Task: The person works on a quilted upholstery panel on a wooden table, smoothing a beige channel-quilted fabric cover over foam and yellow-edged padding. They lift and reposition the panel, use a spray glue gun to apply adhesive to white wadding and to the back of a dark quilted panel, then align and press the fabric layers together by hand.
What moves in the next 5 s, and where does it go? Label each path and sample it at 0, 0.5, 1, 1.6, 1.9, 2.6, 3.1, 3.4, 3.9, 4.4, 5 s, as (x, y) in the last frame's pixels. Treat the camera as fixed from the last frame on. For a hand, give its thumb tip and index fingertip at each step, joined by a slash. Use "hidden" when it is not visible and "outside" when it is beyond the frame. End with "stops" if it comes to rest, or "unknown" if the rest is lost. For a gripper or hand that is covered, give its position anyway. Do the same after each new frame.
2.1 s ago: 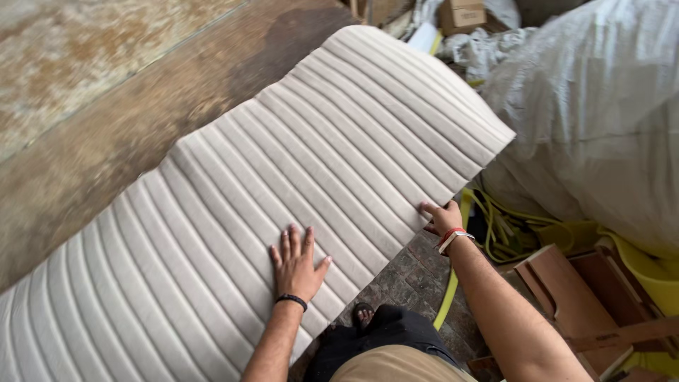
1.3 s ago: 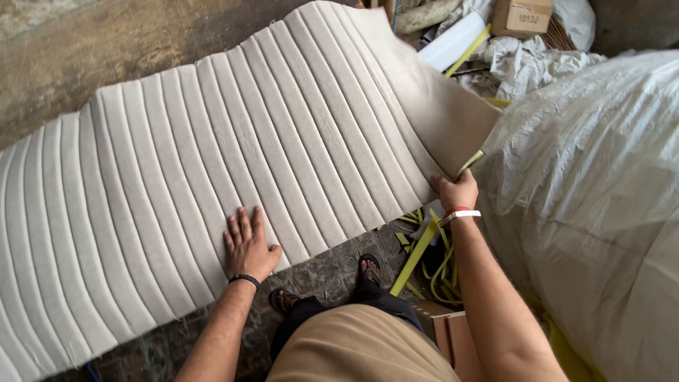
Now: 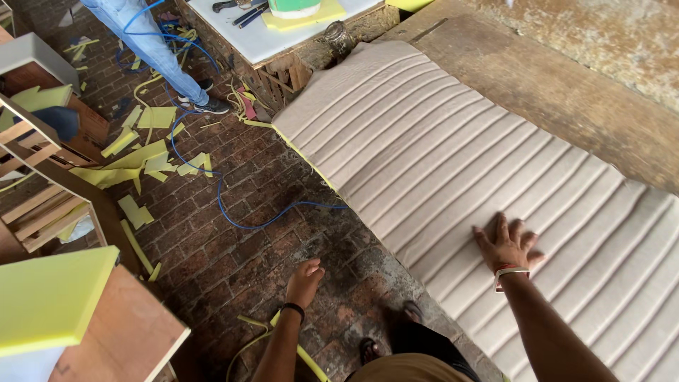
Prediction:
beige channel-quilted fabric cover: (520, 233) (474, 187) (427, 166) (393, 146) (396, 169) (399, 166) (389, 168) (389, 175) (411, 196) (483, 225) (581, 318)
left hand: (322, 269)/(319, 260) (294, 174)/(292, 166) (339, 101)/(336, 104) (340, 79)/(345, 82) (324, 105)/(329, 80) (317, 142)/(327, 142) (307, 144)/(319, 145) (313, 151)/(326, 152) (301, 150)/(315, 155) (386, 255)/(419, 237) outside/(606, 378)
right hand: (474, 230)/(503, 214) (448, 163)/(482, 160) (437, 169)/(471, 173) (362, 183)/(393, 191) (336, 200)/(369, 199) (339, 169)/(348, 168) (332, 170)/(342, 167) (334, 176)/(343, 172) (317, 193)/(326, 180) (383, 365)/(401, 371) outside

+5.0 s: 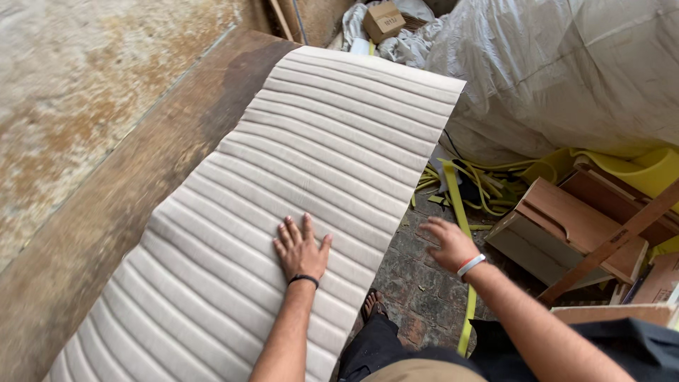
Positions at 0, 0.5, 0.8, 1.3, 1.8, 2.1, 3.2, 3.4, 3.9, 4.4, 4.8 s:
beige channel-quilted fabric cover: (265, 239) (288, 174) (296, 177) (295, 174) (281, 181) (280, 192) (283, 181) (282, 180) (286, 177) (290, 168) (298, 162)
left hand: (329, 238)/(304, 216) (428, 163)/(401, 127) (394, 132)/(387, 129) (389, 135)/(379, 126) (387, 140)/(388, 127) (387, 137)/(387, 126) (404, 144)/(384, 129) (401, 138)/(370, 110) (394, 141)/(369, 108) (396, 138)/(369, 105) (397, 135)/(371, 99)
right hand: (428, 251)/(421, 225) (450, 123)/(434, 102) (417, 98)/(401, 102) (398, 102)/(388, 105) (412, 91)/(402, 99) (408, 101)/(399, 107) (411, 115)/(402, 114) (404, 120)/(401, 121) (395, 113)/(393, 113) (390, 103)/(393, 111) (397, 112)/(393, 112)

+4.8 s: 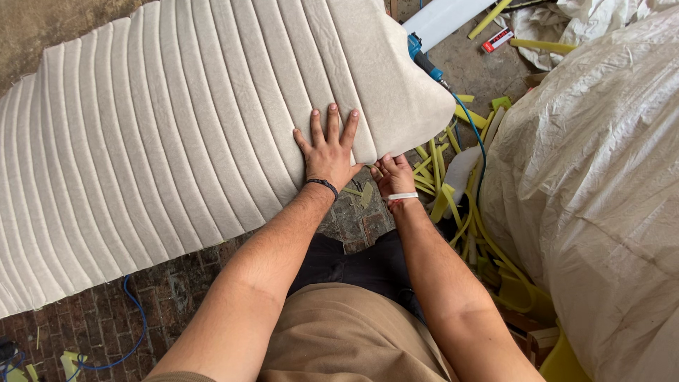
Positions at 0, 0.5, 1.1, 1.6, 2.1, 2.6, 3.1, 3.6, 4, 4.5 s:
beige channel-quilted fabric cover: (170, 138) (163, 136) (153, 141) (173, 123) (147, 111) (149, 123) (177, 126) (182, 130) (181, 132) (194, 128)
left hand: (365, 167)/(358, 105) (368, 174)/(355, 110) (357, 176)/(345, 127) outside (324, 4)/outside (332, 71)/(334, 30) (359, 172)/(377, 122) (359, 162)/(374, 107) (360, 162)/(373, 107) (382, 151)/(378, 94)
right hand: (385, 144)/(383, 138) (389, 148)/(390, 150) (393, 154)/(385, 143) (420, 182)/(411, 190) (432, 224)/(449, 216) (415, 182)/(406, 185) (404, 143)/(405, 130) (378, 141)/(386, 125) (398, 128)/(385, 123) (391, 121)/(377, 116)

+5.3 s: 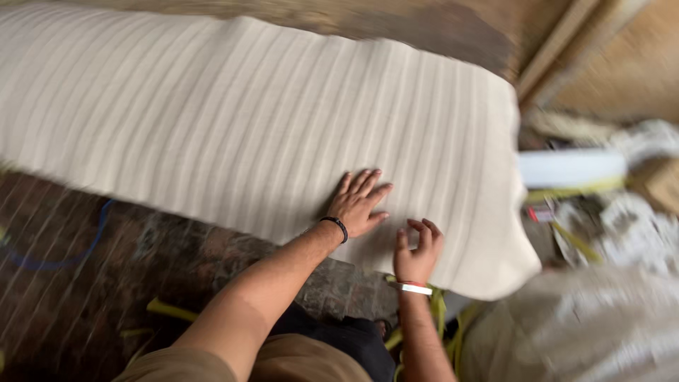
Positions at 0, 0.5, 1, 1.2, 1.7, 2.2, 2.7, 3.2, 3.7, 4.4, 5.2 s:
beige channel-quilted fabric cover: (249, 133) (221, 125) (201, 116) (181, 103) (96, 96) (53, 94) (44, 93) (44, 96) (44, 93) (65, 105) (57, 109)
left hand: (389, 215)/(389, 182) (193, 190)/(185, 170) (160, 172)/(170, 172) (124, 153)/(134, 153) outside outside outside (5, 126)/(13, 124) (3, 108)/(5, 102) (24, 151)/(32, 152) outside
right hand: (404, 232)/(413, 223) (256, 136)/(275, 112) (191, 84)/(211, 62) (145, 85)/(163, 61) (69, 99)/(83, 74) (49, 124)/(70, 98) (40, 133)/(55, 107) outside/(10, 114) (7, 128)/(36, 116) (5, 153)/(15, 148) (4, 150)/(11, 150)

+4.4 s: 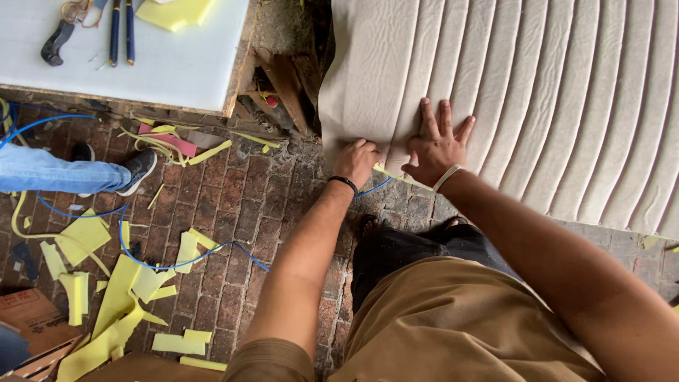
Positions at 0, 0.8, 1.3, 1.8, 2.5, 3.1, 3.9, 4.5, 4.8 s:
beige channel-quilted fabric cover: (530, 95) (549, 105) (623, 98) (615, 99) (517, 80) (510, 92) (507, 95) (511, 114) (516, 113)
left hand: (373, 159)/(381, 158) (345, 125)/(317, 112) (364, 24)/(345, 38) (347, 38)/(337, 51) (367, 181)/(378, 153) (376, 112)/(389, 113) (366, 174)/(369, 159) (376, 155)/(362, 152) (371, 148)/(358, 144)
right hand: (405, 169)/(418, 161) (413, 167)/(418, 165) (536, 127)/(567, 103) (532, 132)/(565, 105) (377, 169)/(369, 115) (390, 140)/(384, 109) (390, 170)/(393, 156) (400, 169)/(389, 158) (399, 171)/(383, 154)

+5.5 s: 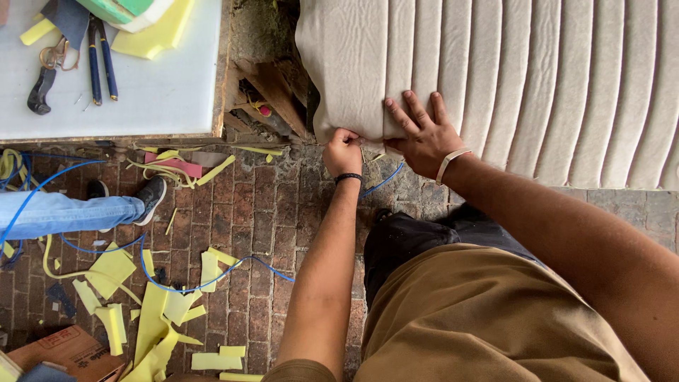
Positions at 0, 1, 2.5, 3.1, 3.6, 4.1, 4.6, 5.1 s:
beige channel-quilted fabric cover: (520, 85) (517, 88) outside outside outside outside outside outside
left hand: (360, 136)/(354, 135) (378, 156)/(375, 151) outside outside outside outside outside outside
right hand: (399, 153)/(385, 140) (396, 155)/(384, 141) outside outside outside outside outside outside

